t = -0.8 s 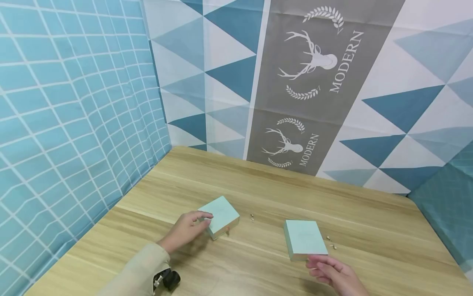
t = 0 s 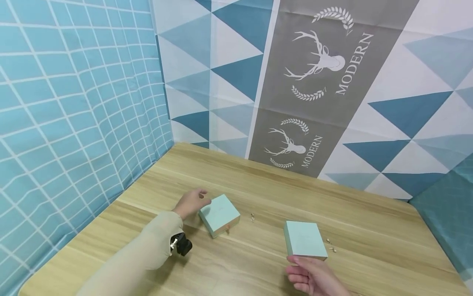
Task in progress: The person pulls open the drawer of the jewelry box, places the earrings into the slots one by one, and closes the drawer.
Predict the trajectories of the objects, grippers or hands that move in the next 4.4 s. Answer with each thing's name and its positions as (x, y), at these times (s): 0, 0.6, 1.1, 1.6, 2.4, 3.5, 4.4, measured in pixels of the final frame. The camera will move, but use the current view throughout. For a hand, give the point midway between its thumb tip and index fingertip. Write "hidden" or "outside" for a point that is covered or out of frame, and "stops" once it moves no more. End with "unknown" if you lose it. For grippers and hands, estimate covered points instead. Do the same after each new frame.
left hand: (203, 198) (205, 206) (205, 206) (204, 207) stops
right hand: (285, 262) (268, 256) (250, 242) (233, 236) (222, 231) (219, 231) (223, 229)

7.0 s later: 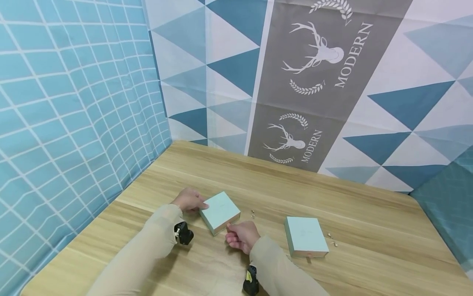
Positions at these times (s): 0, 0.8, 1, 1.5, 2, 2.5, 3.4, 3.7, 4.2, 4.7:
right hand: (221, 232) (222, 233) (222, 234) (223, 233) (223, 235) (225, 236) (225, 236) (225, 236) (226, 238) (228, 239)

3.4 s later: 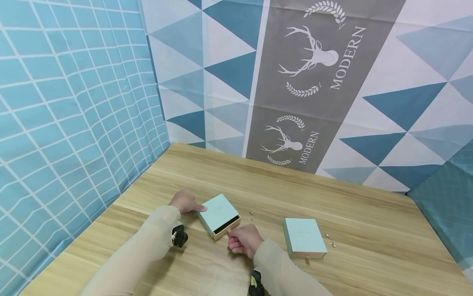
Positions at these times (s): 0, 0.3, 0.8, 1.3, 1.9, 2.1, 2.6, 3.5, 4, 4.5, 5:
jewelry box drawer with black lining: (227, 226) (227, 226) (227, 227) (228, 227) (229, 229) (229, 229) (230, 230) (232, 232) (233, 234) stops
right hand: (223, 238) (223, 238) (224, 240) (226, 241) (229, 245) (230, 246) (231, 248) (235, 249) (236, 254) (238, 256) (240, 257)

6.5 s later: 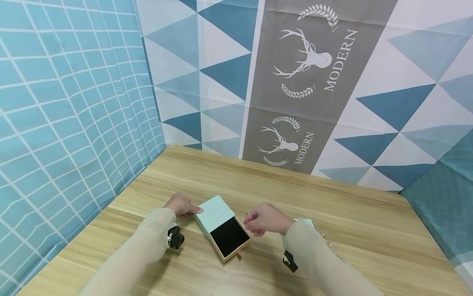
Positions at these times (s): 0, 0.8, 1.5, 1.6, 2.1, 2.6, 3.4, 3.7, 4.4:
right hand: (242, 231) (248, 217) (246, 216) (246, 217) (243, 220) (242, 220) (245, 218) (245, 218) (242, 214)

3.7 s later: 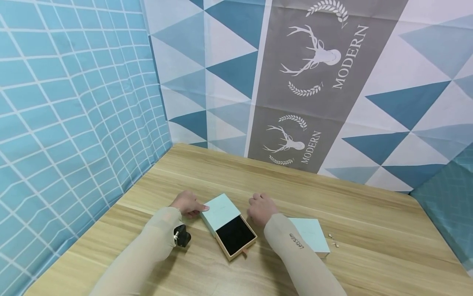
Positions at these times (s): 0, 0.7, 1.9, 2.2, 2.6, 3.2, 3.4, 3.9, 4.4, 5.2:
small pearl earring: hidden (250, 212) (244, 215) (242, 216) (238, 218) (239, 227) (239, 228) (241, 231) stops
right hand: (251, 217) (248, 213) (241, 219) (238, 218) (234, 221) (236, 229) (234, 231) (236, 234) stops

